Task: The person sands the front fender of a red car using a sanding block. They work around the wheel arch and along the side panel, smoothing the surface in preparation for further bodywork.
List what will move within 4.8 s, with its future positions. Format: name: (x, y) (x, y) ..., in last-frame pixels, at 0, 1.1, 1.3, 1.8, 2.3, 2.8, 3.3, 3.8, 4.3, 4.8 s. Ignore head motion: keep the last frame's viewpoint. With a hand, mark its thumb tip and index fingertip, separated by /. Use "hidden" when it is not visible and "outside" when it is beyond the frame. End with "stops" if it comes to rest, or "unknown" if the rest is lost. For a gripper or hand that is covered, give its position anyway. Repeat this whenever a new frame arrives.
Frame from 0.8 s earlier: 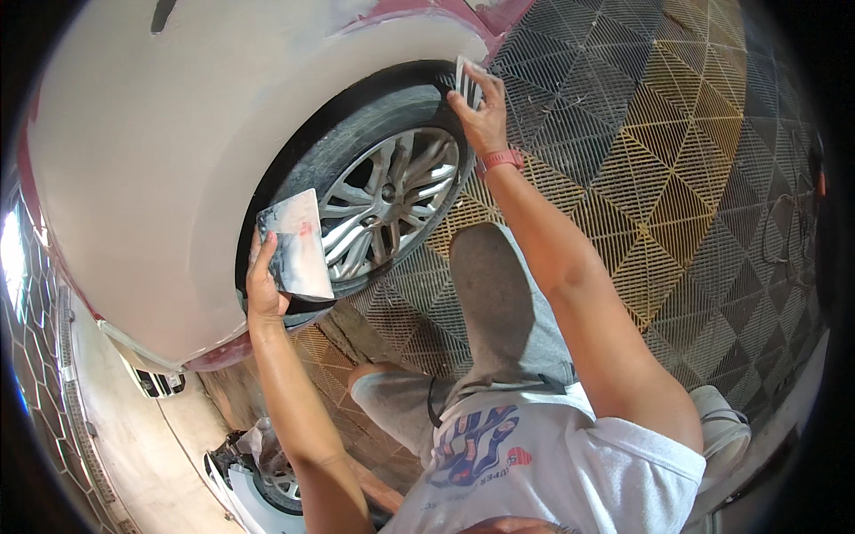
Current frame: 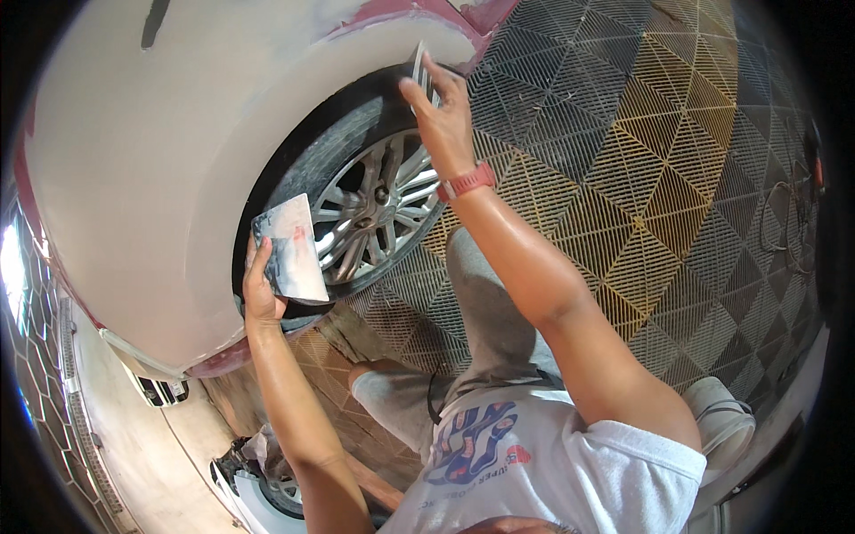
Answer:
putty-stained metal spreader: (291, 248) (317, 243) (348, 285) (357, 336) (364, 351) (304, 381) (377, 332) stops
flat gray sanding block: (423, 75) (437, 202) (397, 300) (395, 334) (408, 301) (316, 366) (270, 304) (249, 287) (245, 292) (243, 284)
left hand: (265, 236)/(272, 215) (287, 244)/(287, 220) (324, 297)/(326, 274) (341, 352)/(343, 337) (344, 358)/(345, 341) (295, 391)/(297, 374) (359, 341)/(360, 330) stops
right hand: (412, 80)/(434, 57) (436, 237)/(422, 181) (436, 320)/(385, 315) (428, 350)/(394, 362) (424, 310)/(395, 294) (346, 384)/(317, 379) (294, 316)/(264, 319) (272, 301)/(244, 304) stops

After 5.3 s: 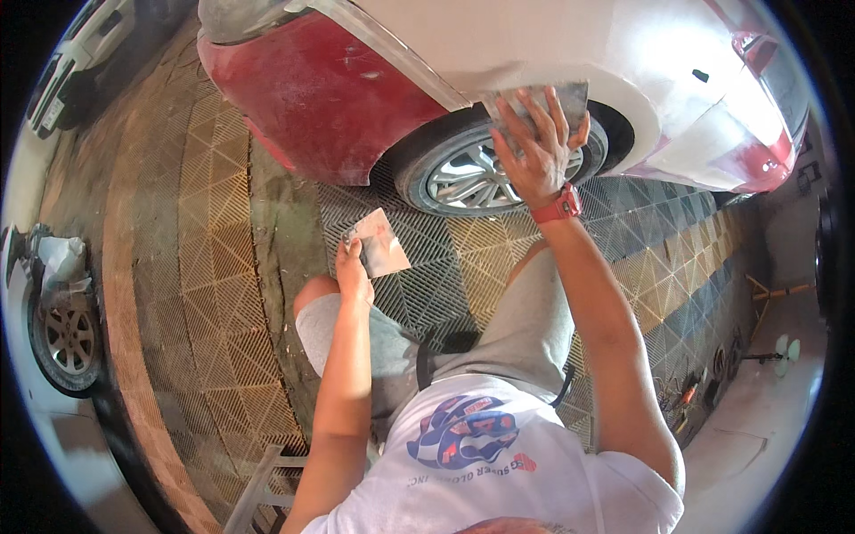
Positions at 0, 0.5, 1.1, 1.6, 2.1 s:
flat gray sanding block: (537, 113) (518, 99) (526, 110) (516, 93) (518, 109)
right hand: (492, 133)/(492, 106) (474, 125)/(464, 98) (484, 130)/(479, 102) (474, 123)/(462, 94) (475, 132)/(469, 108)

